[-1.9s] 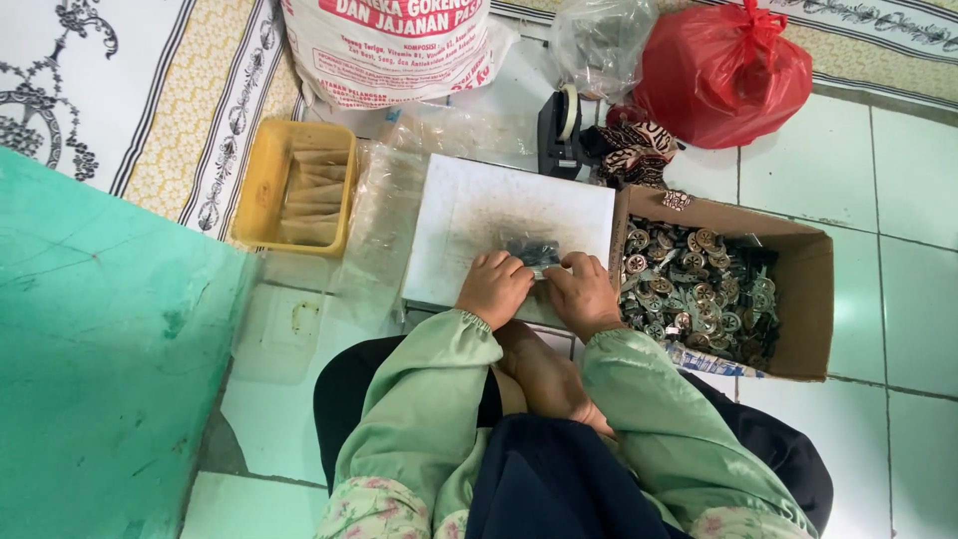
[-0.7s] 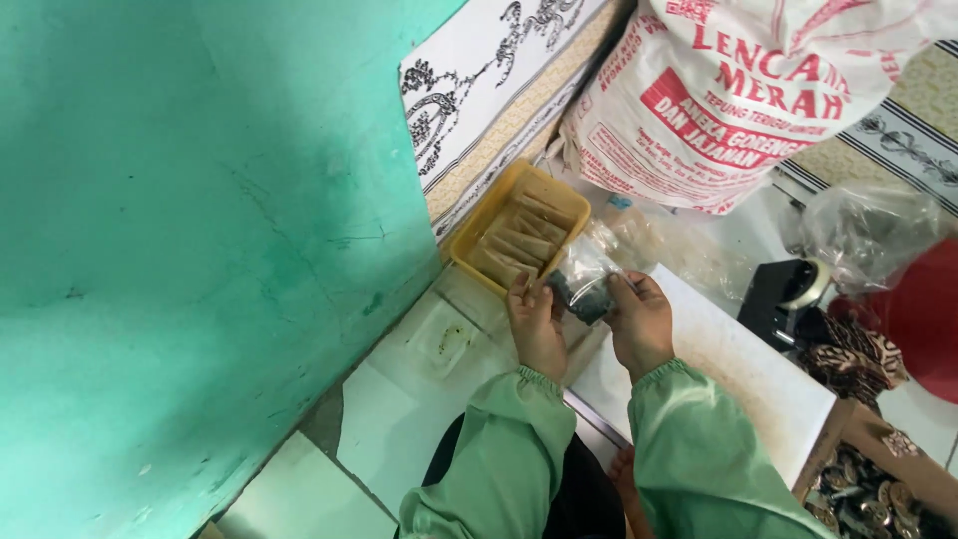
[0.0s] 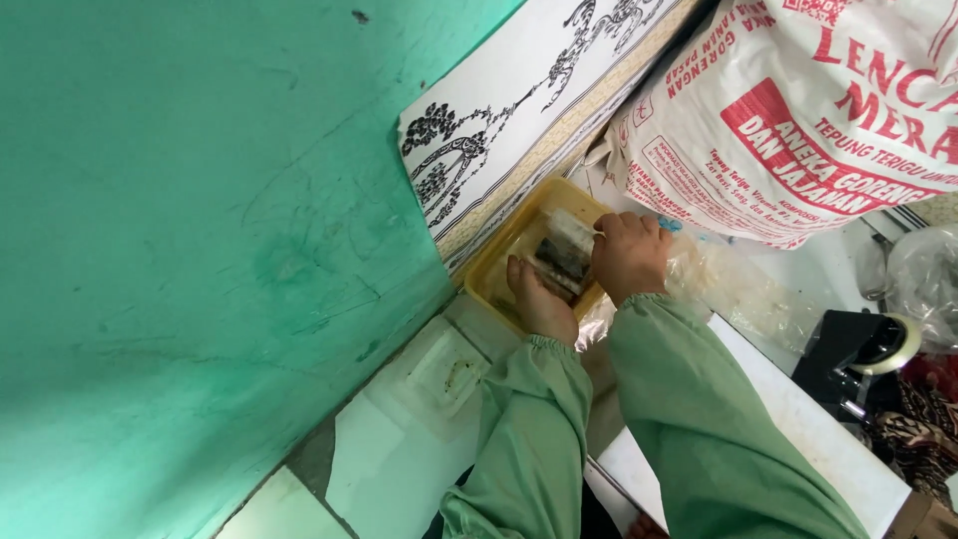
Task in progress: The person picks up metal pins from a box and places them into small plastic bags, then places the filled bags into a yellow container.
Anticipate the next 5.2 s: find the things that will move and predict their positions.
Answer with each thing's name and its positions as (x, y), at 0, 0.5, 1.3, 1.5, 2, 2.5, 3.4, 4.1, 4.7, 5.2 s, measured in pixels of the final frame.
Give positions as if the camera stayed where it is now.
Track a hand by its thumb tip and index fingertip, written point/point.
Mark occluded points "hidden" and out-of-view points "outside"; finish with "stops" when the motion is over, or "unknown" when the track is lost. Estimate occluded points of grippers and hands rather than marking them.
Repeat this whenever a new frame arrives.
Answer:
small clear plastic bag of pins: (564, 252) (560, 256) (601, 277) stops
round silver metal pin: hidden hidden hidden hidden hidden hidden hidden hidden outside (773, 518)
left hand: (523, 255)/(510, 251) (574, 270)/(564, 256) outside outside outside outside outside outside outside (746, 530)/(772, 520)
right hand: (598, 237)/(602, 229) (578, 313)/(572, 295) outside outside outside outside outside outside outside (778, 532)/(793, 521)

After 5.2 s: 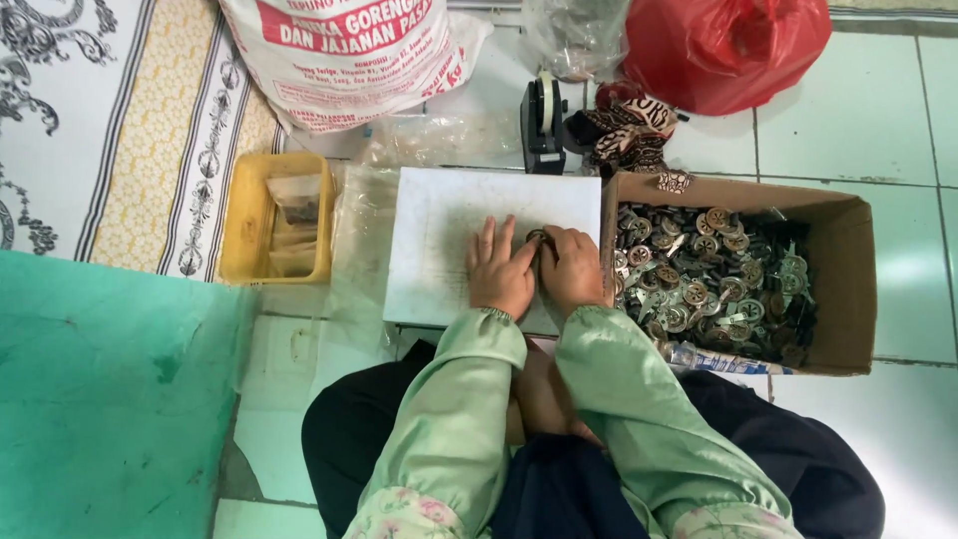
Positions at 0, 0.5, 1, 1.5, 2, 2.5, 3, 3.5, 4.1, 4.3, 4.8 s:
round silver metal pin: hidden hidden hidden hidden hidden (565, 248) (528, 253) (525, 256) (539, 256) stops
left hand: (526, 263)/(536, 241) (524, 264)/(532, 238) (528, 265)/(533, 246) (607, 296)/(615, 286) (602, 294)/(601, 281) (551, 284)/(566, 254) (516, 296)/(514, 258) (516, 301)/(519, 262) (640, 328)/(644, 305) (675, 333)/(679, 312) (682, 340)/(668, 328)
right hand: (546, 244)/(548, 229) (539, 243)/(540, 233) (644, 248)/(647, 237) (607, 269)/(621, 259) (602, 275)/(615, 259) (577, 258)/(577, 249) (536, 259)/(539, 246) (539, 261)/(543, 243) (688, 289)/(690, 274) (739, 302)/(739, 292) (722, 321)/(702, 314)

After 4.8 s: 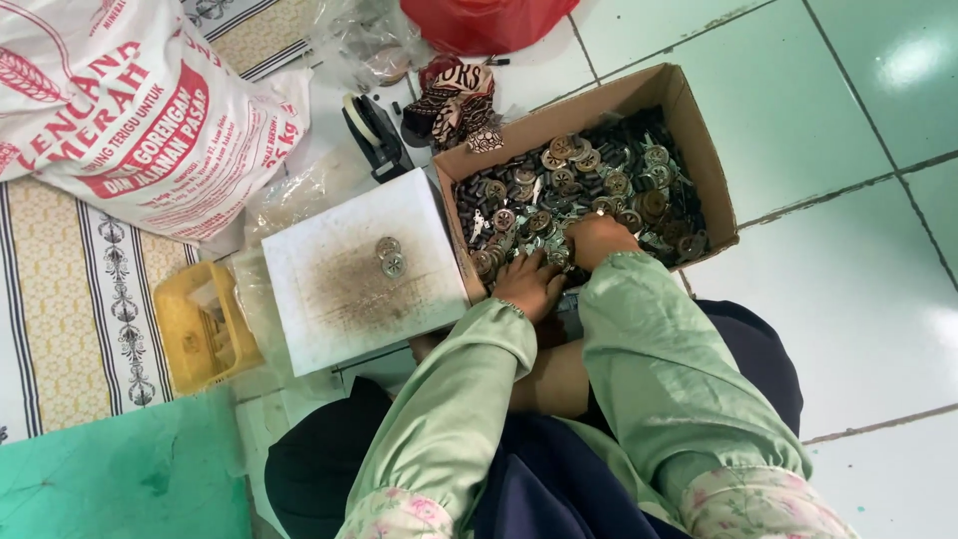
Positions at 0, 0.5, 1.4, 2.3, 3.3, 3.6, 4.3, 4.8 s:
round silver metal pin: hidden (521, 255) (407, 275) (412, 283) stops
left hand: (561, 280)/(558, 273) (514, 274)/(513, 247) (402, 295)/(396, 283) (536, 282)/(541, 277) (549, 285)/(554, 265) (548, 312)/(547, 294) (403, 323)/(395, 300) (415, 321)/(409, 297)
right hand: (585, 248)/(571, 249) (530, 257)/(523, 252) (417, 280)/(412, 268) (601, 247)/(597, 234) (580, 253)/(583, 250) (585, 249)/(585, 232) (443, 294)/(443, 285) (428, 294)/(429, 275)

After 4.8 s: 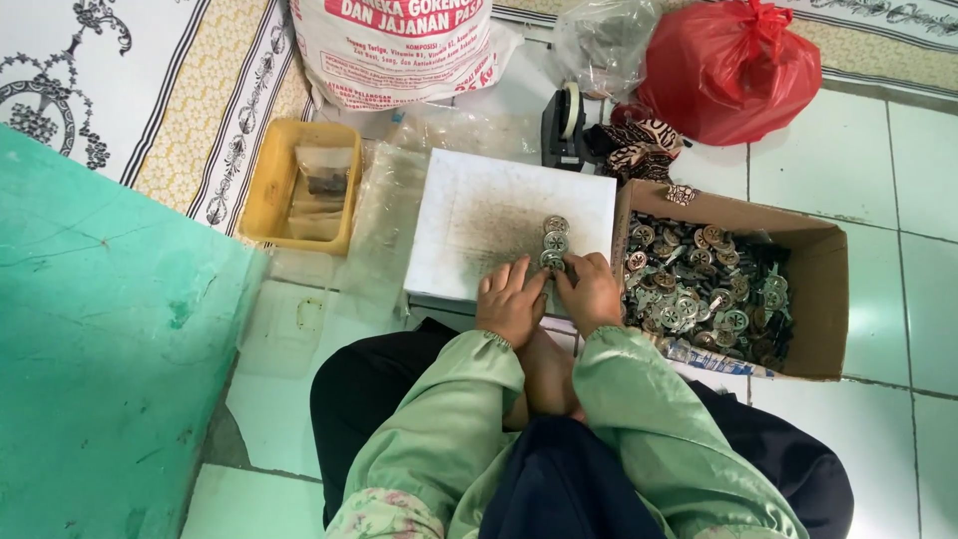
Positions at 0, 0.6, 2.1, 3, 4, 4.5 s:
round bronze metal pin: (560, 271) (634, 287) hidden hidden hidden hidden
round silver metal pin: hidden hidden (691, 306) (548, 276) (570, 287) (570, 287)
left hand: (545, 293)/(547, 270) (612, 310)/(619, 283) (669, 329)/(672, 309) (545, 305)/(548, 284) (678, 321)/(682, 316) (658, 331)/(654, 333)
right hand: (559, 276)/(567, 260) (625, 290)/(627, 272) (697, 313)/(686, 298) (560, 282)/(564, 268) (730, 326)/(724, 314) (717, 322)/(704, 306)

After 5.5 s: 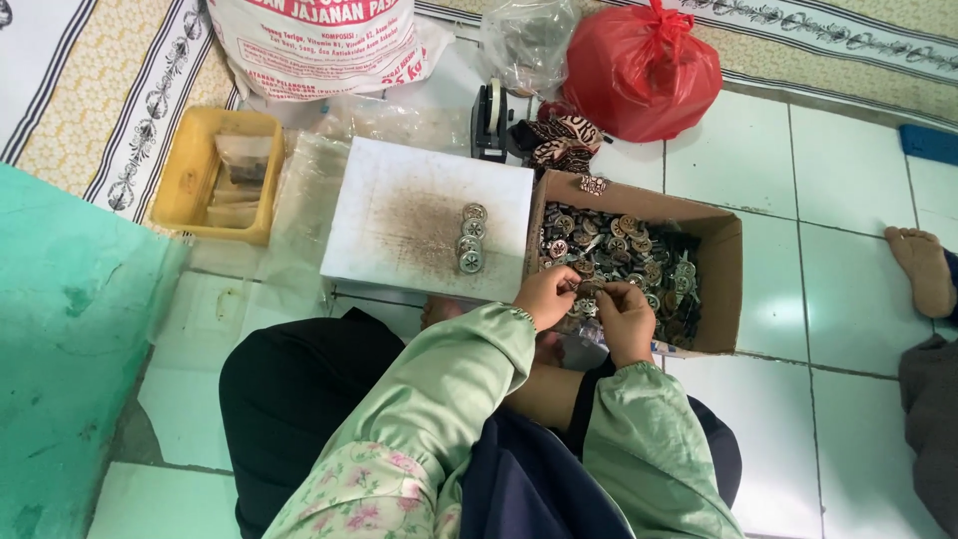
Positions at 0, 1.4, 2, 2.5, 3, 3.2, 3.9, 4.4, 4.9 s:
round silver metal pin: (587, 287) (481, 231) (493, 237) stops
round silver metal pin: hidden hidden hidden hidden hidden (583, 286) (497, 251) stops
left hand: (571, 298)/(577, 284) (466, 253)/(470, 232) (504, 262)/(511, 234) (569, 335)/(563, 314) (569, 332)/(580, 306) (564, 324)/(582, 289) (488, 283)/(488, 256) (487, 287)/(490, 259) (596, 330)/(599, 319)
right hand: (604, 295)/(606, 289) (488, 238)/(496, 231) (591, 286)/(590, 277) (589, 309)/(595, 302) (590, 310)/(593, 297) (593, 292)/(593, 286) (507, 258)/(511, 251) (500, 265)/(506, 248) (633, 317)/(635, 309)

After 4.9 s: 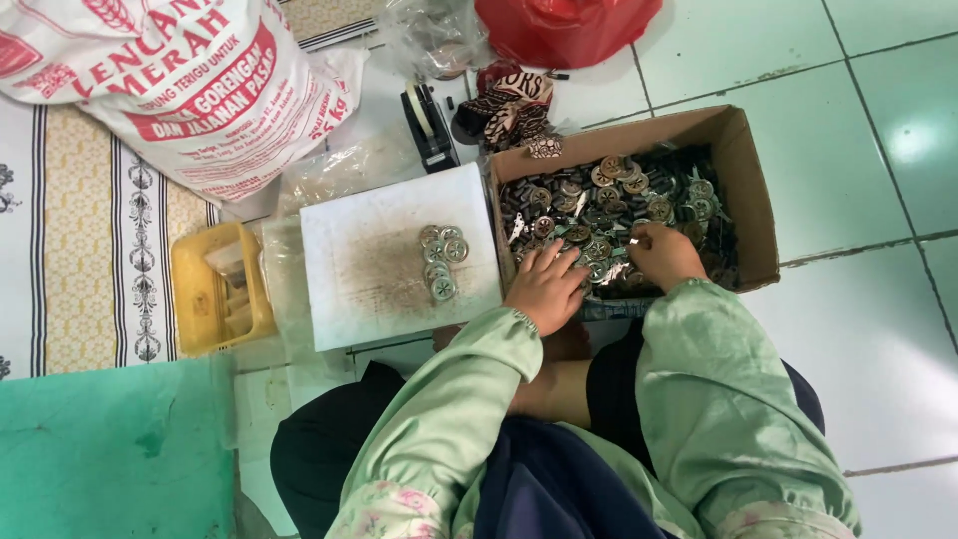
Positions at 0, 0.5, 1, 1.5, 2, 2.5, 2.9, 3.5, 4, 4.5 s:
round bronze metal pin: hidden hidden (584, 239) (465, 269) (444, 273) (447, 271) (462, 272) stops
round silver metal pin: hidden hidden hidden hidden hidden hidden hidden hidden (588, 265) (490, 276)
left hand: (581, 287)/(584, 272) (592, 295)/(589, 272) (576, 287)/(581, 257) (456, 291)/(451, 264) (450, 290)/(446, 264) (451, 290)/(448, 260) (523, 282)/(526, 262) (585, 309)/(577, 290) (581, 324)/(581, 290) (483, 327)/(466, 297)
right hand: (631, 251)/(636, 239) (607, 248)/(613, 237) (597, 248)/(601, 242) (488, 266)/(492, 261) (466, 264)/(471, 258) (470, 272)/(471, 259) (632, 255)/(628, 248) (607, 268)/(617, 250) (598, 270)/(600, 262) (500, 279)/(506, 271)

